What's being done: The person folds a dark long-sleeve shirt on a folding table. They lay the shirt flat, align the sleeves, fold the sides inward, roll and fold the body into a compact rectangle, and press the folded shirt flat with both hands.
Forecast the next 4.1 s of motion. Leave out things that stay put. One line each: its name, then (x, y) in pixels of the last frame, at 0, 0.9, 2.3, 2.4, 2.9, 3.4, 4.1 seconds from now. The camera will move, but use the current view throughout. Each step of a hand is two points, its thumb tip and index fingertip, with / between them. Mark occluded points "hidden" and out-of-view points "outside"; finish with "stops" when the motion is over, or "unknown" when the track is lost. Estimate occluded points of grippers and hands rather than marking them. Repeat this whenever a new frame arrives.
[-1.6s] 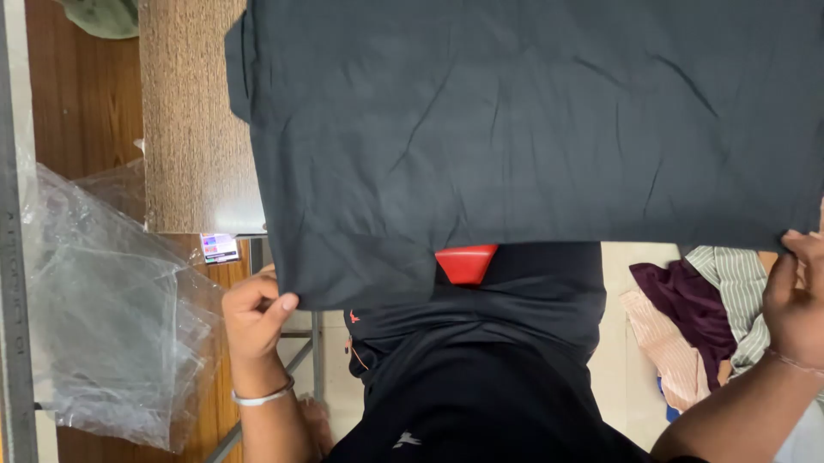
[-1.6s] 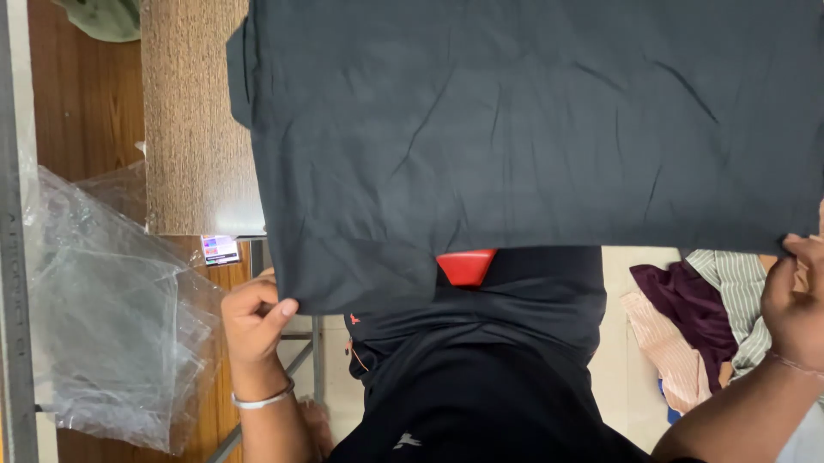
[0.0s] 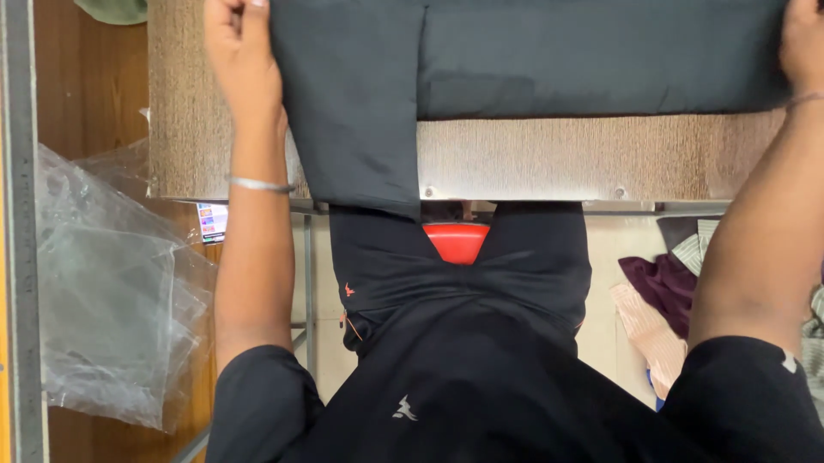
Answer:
dark long-sleeve shirt: (509, 32) outside outside stops
left hand: outside/(255, 11) (296, 46)/(291, 20) (284, 68)/(281, 45) (286, 77)/(286, 50) (289, 99)/(289, 68) (285, 90)/(286, 74) (285, 94)/(284, 81)

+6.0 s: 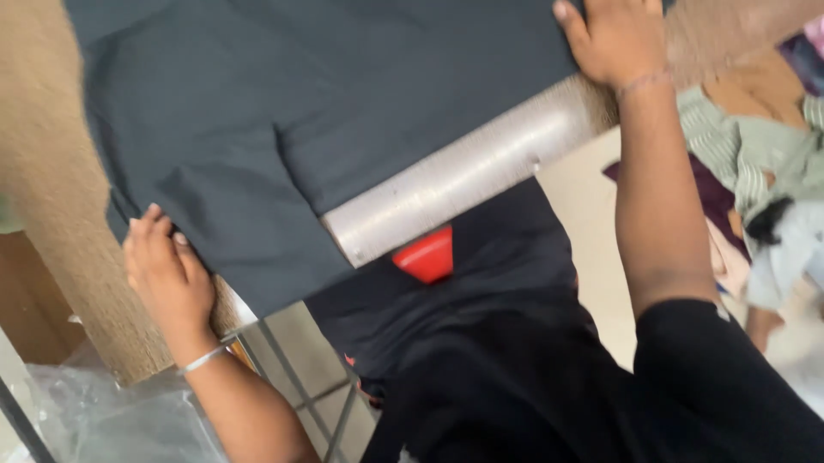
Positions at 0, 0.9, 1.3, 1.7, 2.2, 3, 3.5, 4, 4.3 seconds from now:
dark long-sleeve shirt: (354, 71) (325, 64) (325, 71) (316, 81) (342, 103) (334, 103) (230, 157) (273, 141) (280, 142)
left hand: (182, 243)/(173, 226) (202, 254)/(189, 233) (199, 255)/(184, 231) (204, 269)/(187, 246) (313, 305)/(289, 310) (348, 292)/(337, 286) (336, 288)/(324, 258) (293, 291)/(287, 263) (288, 289)/(281, 268)
right hand: (560, 14)/(576, 7) (568, 30)/outside (569, 32)/outside (571, 37)/outside (584, 50)/outside (560, 88)/(569, 49) (402, 311)/(375, 226) (428, 296)/(412, 275) (501, 236)/(487, 227)

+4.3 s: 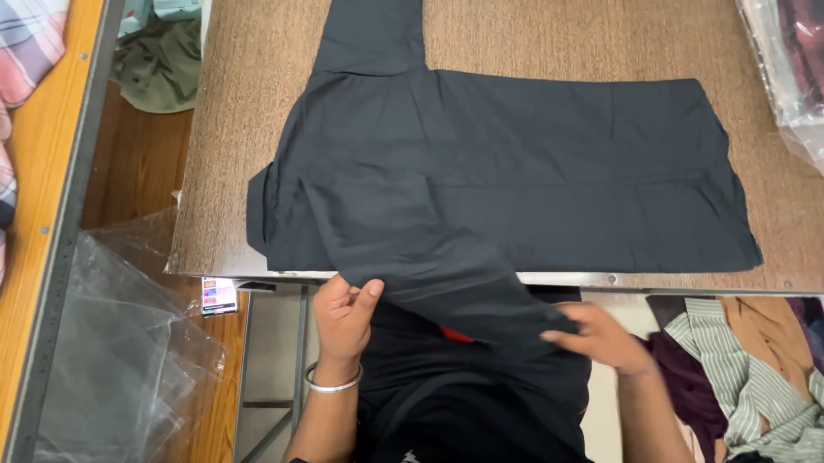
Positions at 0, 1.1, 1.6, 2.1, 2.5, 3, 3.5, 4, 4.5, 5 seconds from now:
dark long-sleeve shirt: (485, 176) (504, 162) (505, 177) (509, 168) (502, 173) (505, 179) (505, 177) (543, 158) stops
left hand: (379, 282)/(379, 264) (310, 232)/(327, 198) (315, 234)/(333, 208) (316, 234)/(321, 205) (318, 230)/(325, 226) (305, 230)/(315, 225) (305, 244)/(320, 228) (502, 216)/(516, 190) (496, 236)/(497, 196) (493, 238)/(490, 195)

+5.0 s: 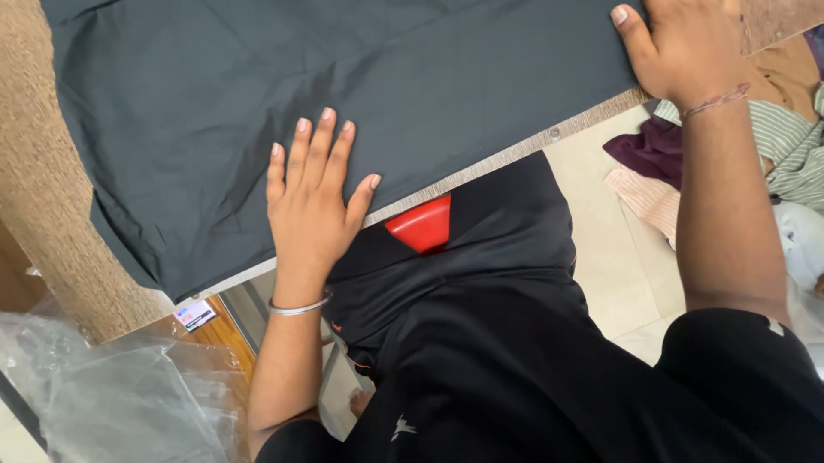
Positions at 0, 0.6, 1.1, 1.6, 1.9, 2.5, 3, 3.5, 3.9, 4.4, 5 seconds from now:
left hand: (375, 175)/(345, 123) (318, 218)/(268, 164) (322, 218)/(271, 165) (315, 227)/(268, 176) (341, 249)/(336, 219) (360, 254)/(343, 219) (318, 268)/(304, 243) (236, 304)/(218, 286) (228, 307)/(198, 296) (225, 303)/(190, 301) (218, 315)/(167, 309)
right hand: (634, 19)/(649, 10) (686, 29)/(692, 8) (670, 13)/outside (515, 111)/(519, 61) (396, 253)/(382, 195) (446, 233)/(443, 171) (538, 186)/(546, 139) (640, 136)/(658, 94) (680, 121)/(692, 82) (669, 128)/(682, 89) (671, 119)/(686, 84)

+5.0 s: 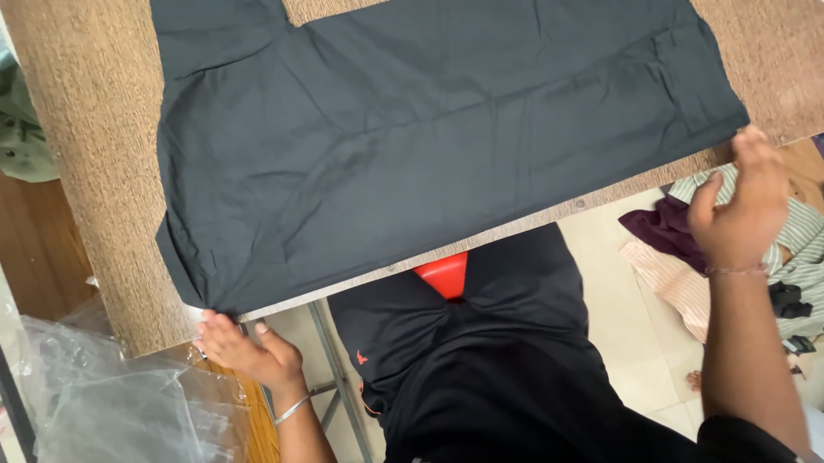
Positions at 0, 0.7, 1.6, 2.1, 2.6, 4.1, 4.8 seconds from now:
left hand: (260, 324)/(215, 313) (406, 194)/(396, 153) (412, 170)/(382, 125) (410, 171)/(380, 126) (409, 169)/(379, 126) (407, 174)/(376, 127) (407, 176)/(375, 129)
right hand: (710, 177)/(726, 147) (427, 183)/(443, 104) (591, 92)/(638, 22) (596, 92)/(638, 33) (601, 87)/(651, 31) (615, 92)/(650, 36) (618, 92)/(652, 37)

